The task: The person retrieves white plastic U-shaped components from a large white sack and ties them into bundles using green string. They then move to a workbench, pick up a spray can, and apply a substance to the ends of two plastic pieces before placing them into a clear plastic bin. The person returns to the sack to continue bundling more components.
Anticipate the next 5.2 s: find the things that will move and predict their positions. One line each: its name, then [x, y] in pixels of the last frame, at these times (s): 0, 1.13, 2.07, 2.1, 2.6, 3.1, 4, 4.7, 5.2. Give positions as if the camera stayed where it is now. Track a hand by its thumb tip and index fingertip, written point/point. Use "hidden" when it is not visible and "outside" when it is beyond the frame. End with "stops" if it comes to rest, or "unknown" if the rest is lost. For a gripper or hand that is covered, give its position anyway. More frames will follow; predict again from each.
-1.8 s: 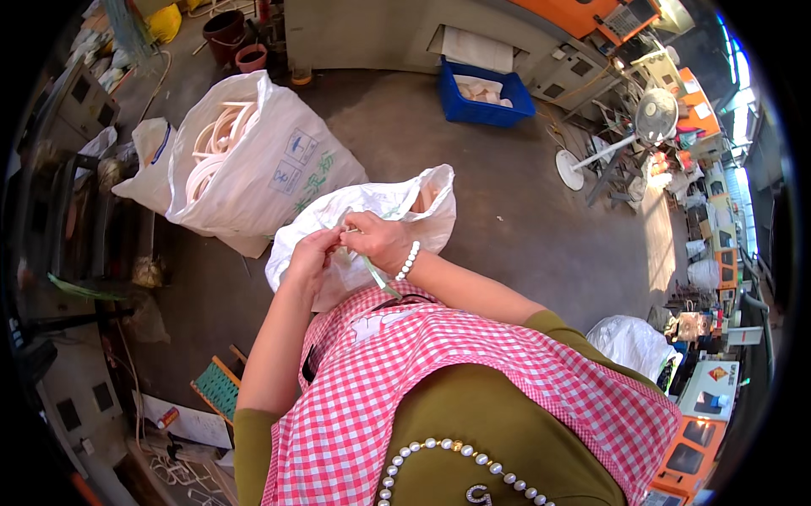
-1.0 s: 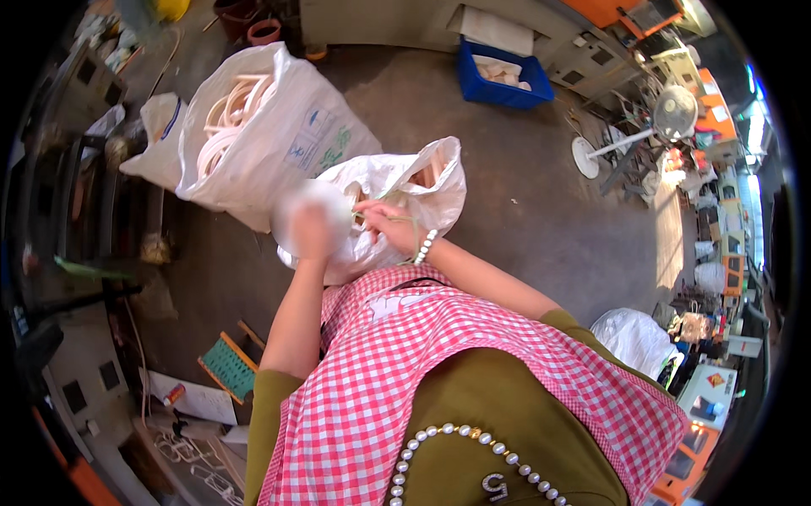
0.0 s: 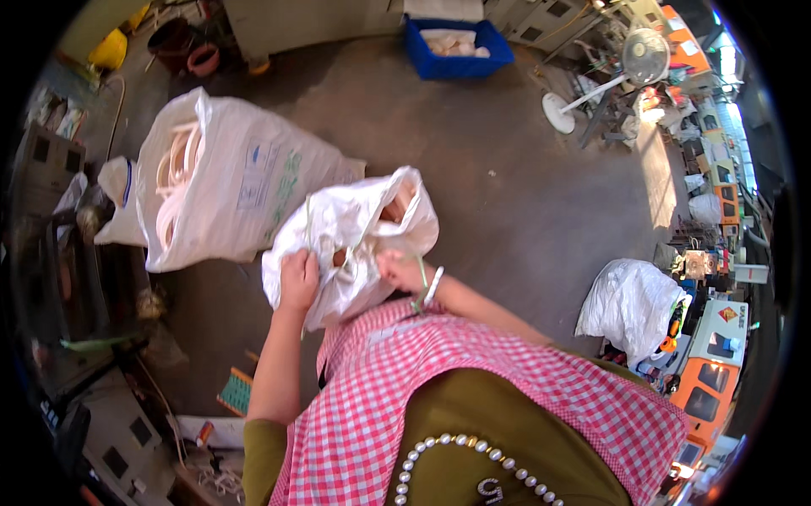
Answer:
small white woven sack: [355, 238] [341, 246] [327, 238] [325, 234] [334, 235] [328, 233] [329, 229] [337, 222] [343, 218]
green plastic string: [355, 253] [321, 254] [307, 257] [305, 255] [298, 255] [304, 257] [330, 257] [347, 258] [345, 263]
left hand: [313, 255]/[309, 266] [338, 260]/[335, 267] [271, 257]/[280, 268] [271, 257]/[278, 268] [280, 253]/[284, 257] [296, 250]/[309, 254] [330, 272]/[327, 264] [339, 253]/[337, 244] [336, 251]/[329, 239]
right hand: [378, 258]/[385, 269] [319, 180]/[322, 171] [319, 241]/[315, 249] [316, 241]/[312, 250] [323, 260]/[329, 265] [326, 266]/[323, 263] [335, 259]/[334, 252] [337, 255]/[324, 250] [339, 255]/[326, 252]

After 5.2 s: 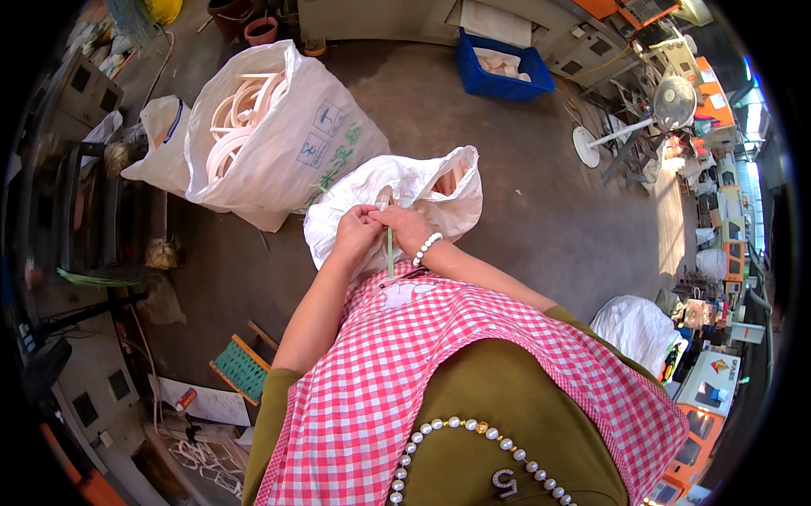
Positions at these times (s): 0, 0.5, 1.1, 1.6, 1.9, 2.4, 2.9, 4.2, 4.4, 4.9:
small white woven sack: [395, 192] [398, 191] [395, 191] [393, 190] [392, 189] [388, 193] [383, 190] [365, 221] [330, 204] [330, 204]
green plastic string: [389, 235] [405, 226] [390, 229] [396, 213] [388, 215] [369, 215] [363, 211] [363, 203] stops
left hand: [383, 222]/[377, 210] [391, 227]/[381, 210] [384, 223]/[378, 212] [385, 220]/[389, 219] [377, 215]/[377, 215] [339, 204]/[337, 202] [339, 202]/[340, 201] [322, 267]/[303, 259] [286, 278]/[277, 264] [170, 323]/[186, 323]
right hand: [386, 226]/[373, 221] [388, 216]/[383, 218] [386, 222]/[385, 215] [387, 218]/[391, 212] [387, 221]/[390, 217] [396, 233]/[395, 231] [390, 193]/[380, 206] [441, 178]/[418, 184] [327, 228]/[310, 241] [132, 274]/[135, 291]

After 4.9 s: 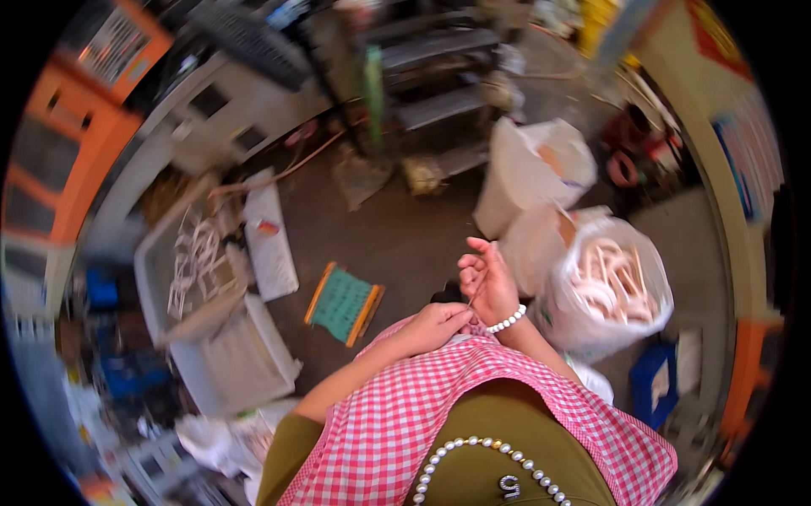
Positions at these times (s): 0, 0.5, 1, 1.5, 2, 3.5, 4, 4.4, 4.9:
green plastic string: hidden hidden [374, 64] [395, 18] [401, 116] [547, 207] [538, 188] [533, 172] [535, 168]
long metal needle: [478, 288] [414, 97] [383, 56] [416, 21] [467, 136] [594, 219] [574, 205] [567, 203] [562, 198]
left hand: [469, 313]/[471, 327] [406, 195]/[411, 196] [381, 194]/[384, 200] [362, 155]/[367, 159] [366, 83]/[380, 83] [559, 187]/[559, 208] [545, 177]/[551, 193] [545, 178]/[551, 184] [537, 169]/[541, 177]
right hand: [497, 243]/[472, 243] [410, 110]/[403, 119] [375, 63]/[380, 67] [408, 30]/[406, 32] [461, 149]/[460, 152] [601, 220]/[586, 206] [581, 208]/[568, 192] [574, 206]/[561, 191] [570, 200]/[556, 186]

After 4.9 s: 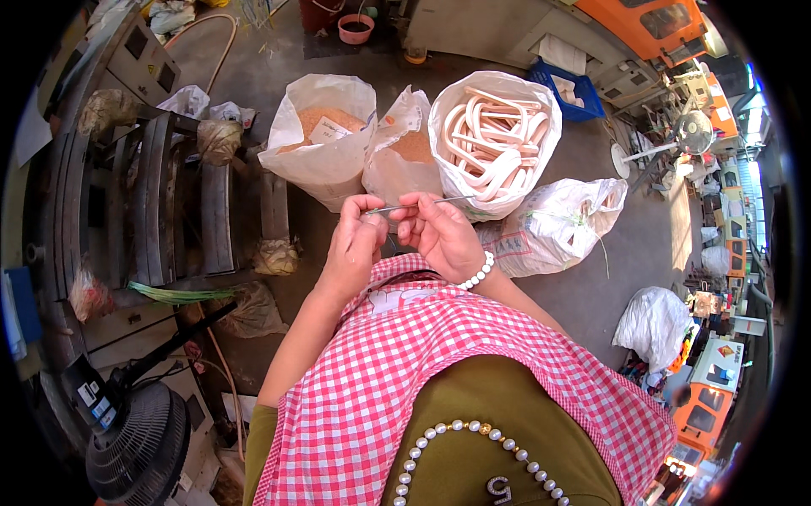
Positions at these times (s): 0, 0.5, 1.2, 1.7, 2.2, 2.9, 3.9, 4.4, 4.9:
large white sack of plastic handles: [494, 142] [494, 142] [494, 142] [494, 142] [494, 142] [510, 139] [518, 146] [567, 139] [531, 151]
green plastic string: [369, 214] hidden hidden [367, 220] [425, 243] [545, 262] [564, 224] hidden hidden
left hand: [374, 216]/[380, 209] [376, 209]/[385, 207] [372, 207]/[381, 202] [312, 177]/[320, 181] [341, 206]/[343, 211] [459, 193]/[443, 198] [462, 160]/[455, 173] [503, 135]/[500, 151] [472, 150]/[472, 160]
right hand: [428, 197]/[402, 200] [426, 195]/[400, 198] [423, 194]/[398, 198] [435, 195]/[417, 211] [539, 201]/[522, 211] [592, 228]/[588, 234] [536, 190]/[532, 198] [591, 193]/[588, 189] [550, 207]/[547, 205]

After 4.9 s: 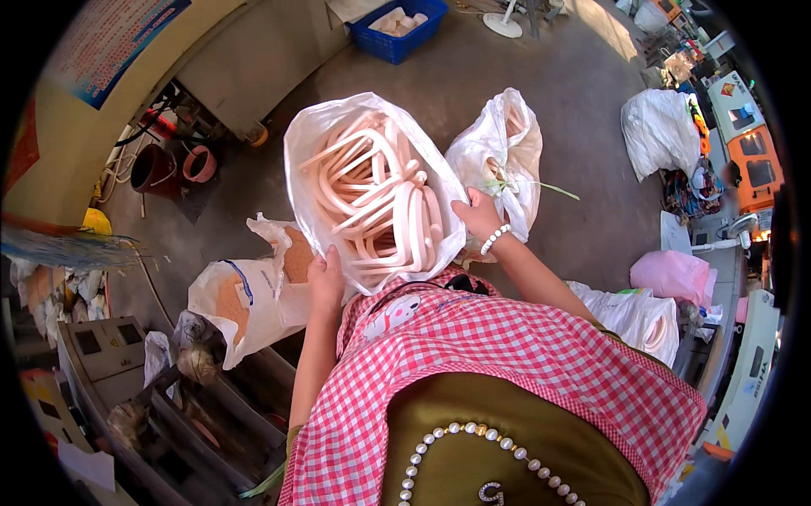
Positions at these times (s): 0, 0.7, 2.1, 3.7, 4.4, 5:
large white sack of plastic handles: [374, 192] [386, 199] [385, 179] stops
left hand: [330, 245]/[341, 247] [336, 244]/[341, 247] [374, 183]/[347, 170] [410, 203]/[387, 195] [400, 217]/[404, 214] [410, 252]/[415, 224]
right hand: [454, 203]/[452, 201] [462, 216]/[463, 214] [469, 202]/[470, 205] [462, 208]/[469, 217] [457, 206]/[465, 213] [462, 202]/[470, 210]

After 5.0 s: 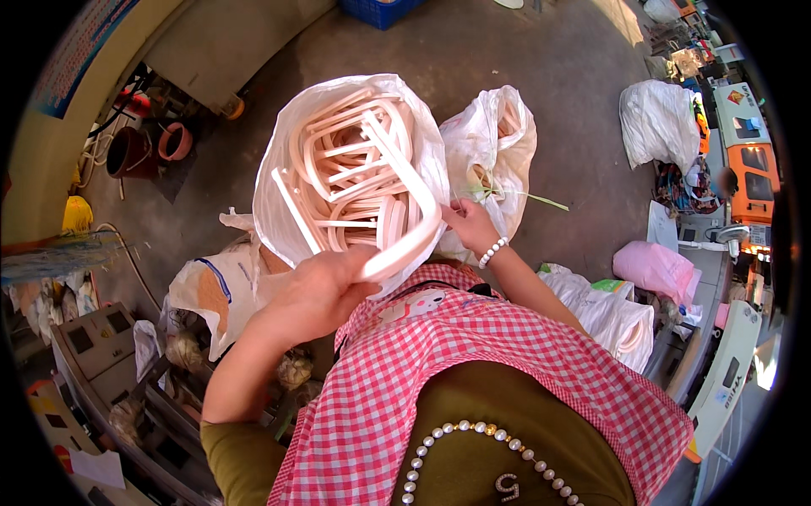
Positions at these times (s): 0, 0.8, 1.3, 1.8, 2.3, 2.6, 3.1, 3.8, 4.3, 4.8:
green plastic string: hidden [455, 179] [443, 215] [455, 211] hidden hidden hidden hidden hidden hidden
long metal needle: hidden [393, 119] [369, 141] [362, 141] [356, 142] [353, 142] [348, 154] hidden hidden hidden
pair of white U-shaped plastic handles: [387, 240] [368, 223] [350, 225] [332, 222] [364, 257] [374, 251] [372, 235] [366, 241] [359, 258] [355, 259]
left hand: [374, 289]/[380, 259] [343, 286]/[350, 270] [329, 299]/[339, 266] [330, 299]/[339, 280] [343, 334]/[351, 320] [359, 319]/[373, 305] [377, 301]/[386, 266] [397, 292]/[396, 267] [323, 229]/[293, 211] [326, 208]/[305, 203]
right hand: [438, 207]/[447, 213] [412, 92]/[382, 123] [390, 130]/[362, 175] [407, 122]/[392, 125] [433, 162]/[412, 176] [389, 193]/[352, 189] [360, 216]/[352, 215] [362, 248]/[350, 235] [353, 251]/[345, 245] [348, 263]/[343, 251]

